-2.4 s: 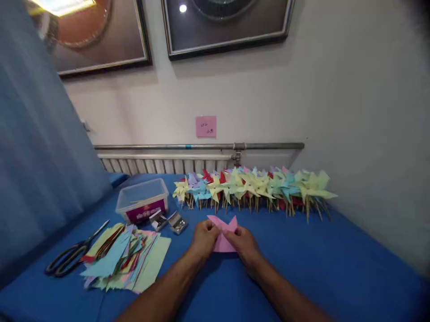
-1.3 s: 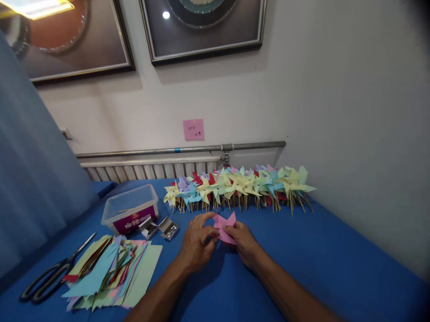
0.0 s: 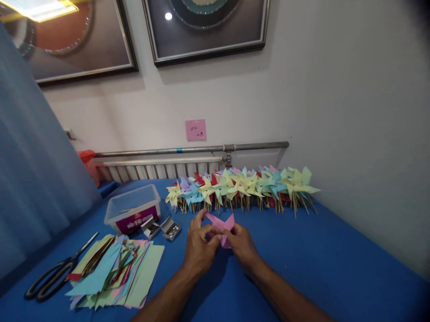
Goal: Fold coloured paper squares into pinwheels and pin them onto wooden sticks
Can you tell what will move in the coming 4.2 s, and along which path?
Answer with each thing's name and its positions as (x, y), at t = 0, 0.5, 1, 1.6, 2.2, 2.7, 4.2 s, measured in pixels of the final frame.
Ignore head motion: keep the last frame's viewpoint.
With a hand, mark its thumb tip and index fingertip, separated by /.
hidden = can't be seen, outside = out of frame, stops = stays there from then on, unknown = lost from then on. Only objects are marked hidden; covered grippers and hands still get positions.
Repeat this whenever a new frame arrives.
left hand: (216, 235)/(220, 234) (212, 232)/(214, 236) (211, 231)/(213, 237) (210, 230)/(213, 236) (215, 237)/(222, 235) (216, 233)/(217, 233) (212, 225)/(210, 224)

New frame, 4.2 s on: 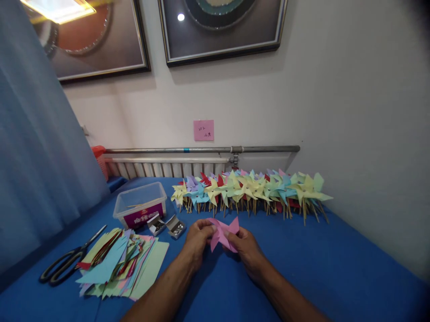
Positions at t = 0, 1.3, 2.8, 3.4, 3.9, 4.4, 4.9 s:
left hand: (218, 226)/(215, 225) (178, 227)/(180, 229) (198, 253)/(204, 258) (200, 256)/(207, 259) (199, 253)/(205, 255) (196, 243)/(198, 246) (203, 243)/(209, 247)

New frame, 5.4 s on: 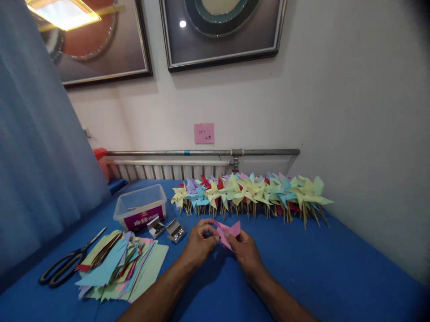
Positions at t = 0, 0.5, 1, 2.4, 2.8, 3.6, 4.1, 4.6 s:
left hand: (216, 238)/(217, 239) (215, 239)/(219, 240) (216, 237)/(217, 241) (224, 237)/(216, 237) (224, 238)/(214, 239) (226, 238)/(215, 240) (221, 240)/(217, 241) (221, 240)/(216, 238)
right hand: (224, 230)/(224, 233) (219, 233)/(219, 235) (220, 234)/(217, 235) (220, 234)/(218, 236) (220, 233)/(218, 238) (219, 233)/(220, 238) (217, 237)/(217, 235) (219, 237)/(219, 235)

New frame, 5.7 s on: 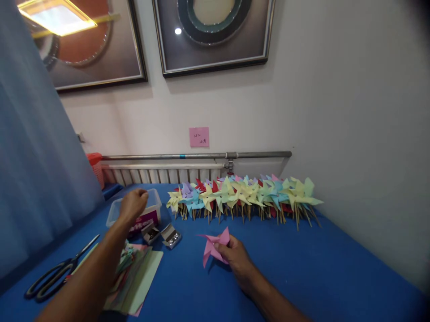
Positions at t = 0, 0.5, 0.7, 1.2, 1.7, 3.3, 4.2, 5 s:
pink paper pinwheel: (215, 246) (214, 248) (214, 247) (224, 238) stops
thin wooden stick: hidden hidden hidden (196, 219) (201, 226) (210, 245) stops
small metal pin: (215, 244) (213, 247) (214, 246) hidden hidden (222, 235) hidden hidden
right hand: (213, 242)/(214, 241) (211, 245)/(214, 244) (212, 244)/(214, 243) (221, 234)/(221, 232) (222, 233)/(224, 231) (220, 234)/(222, 234) stops

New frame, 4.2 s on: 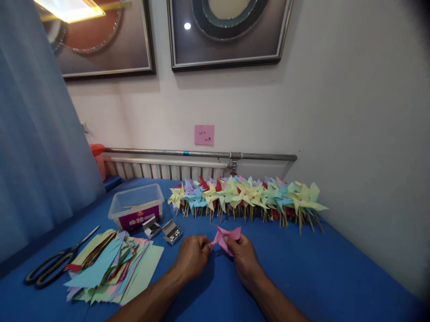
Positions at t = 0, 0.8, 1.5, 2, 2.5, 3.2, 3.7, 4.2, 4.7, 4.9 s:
pink paper pinwheel: (225, 238) (225, 237) (227, 237) (227, 236) (226, 235) (225, 234) (226, 234) (227, 234) (229, 232) (234, 230)
right hand: (222, 234)/(223, 234) (223, 234)/(224, 235) (224, 233)/(224, 235) (224, 232)/(227, 236) (224, 231)/(225, 232) (224, 231)/(225, 232) (225, 230)/(226, 232) (226, 230)/(227, 234) (228, 229)/(229, 230) (232, 226)/(234, 227)

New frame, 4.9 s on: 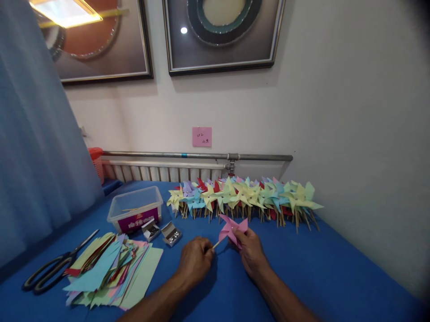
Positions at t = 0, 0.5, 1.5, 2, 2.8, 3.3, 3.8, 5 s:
pink paper pinwheel: (232, 230) (228, 226) (226, 216) (264, 196) (267, 196) stops
thin wooden stick: (218, 243) (218, 242) (220, 237) (261, 219) (266, 217) stops
small metal pin: (232, 228) (228, 224) (226, 215) (264, 195) (267, 196) stops
left hand: (210, 249)/(213, 252) (211, 253)/(214, 257) (219, 250)/(216, 256) (217, 253)/(216, 258) (216, 255)/(216, 261) (216, 254)/(216, 261) (212, 258)/(212, 262) (95, 252)/(96, 255)
right hand: (230, 227)/(232, 227) (229, 225)/(230, 228) (220, 239)/(220, 245) (262, 214)/(261, 219) (266, 216)/(264, 218) (261, 212)/(259, 220) (206, 260)/(207, 270) (209, 246)/(217, 259)

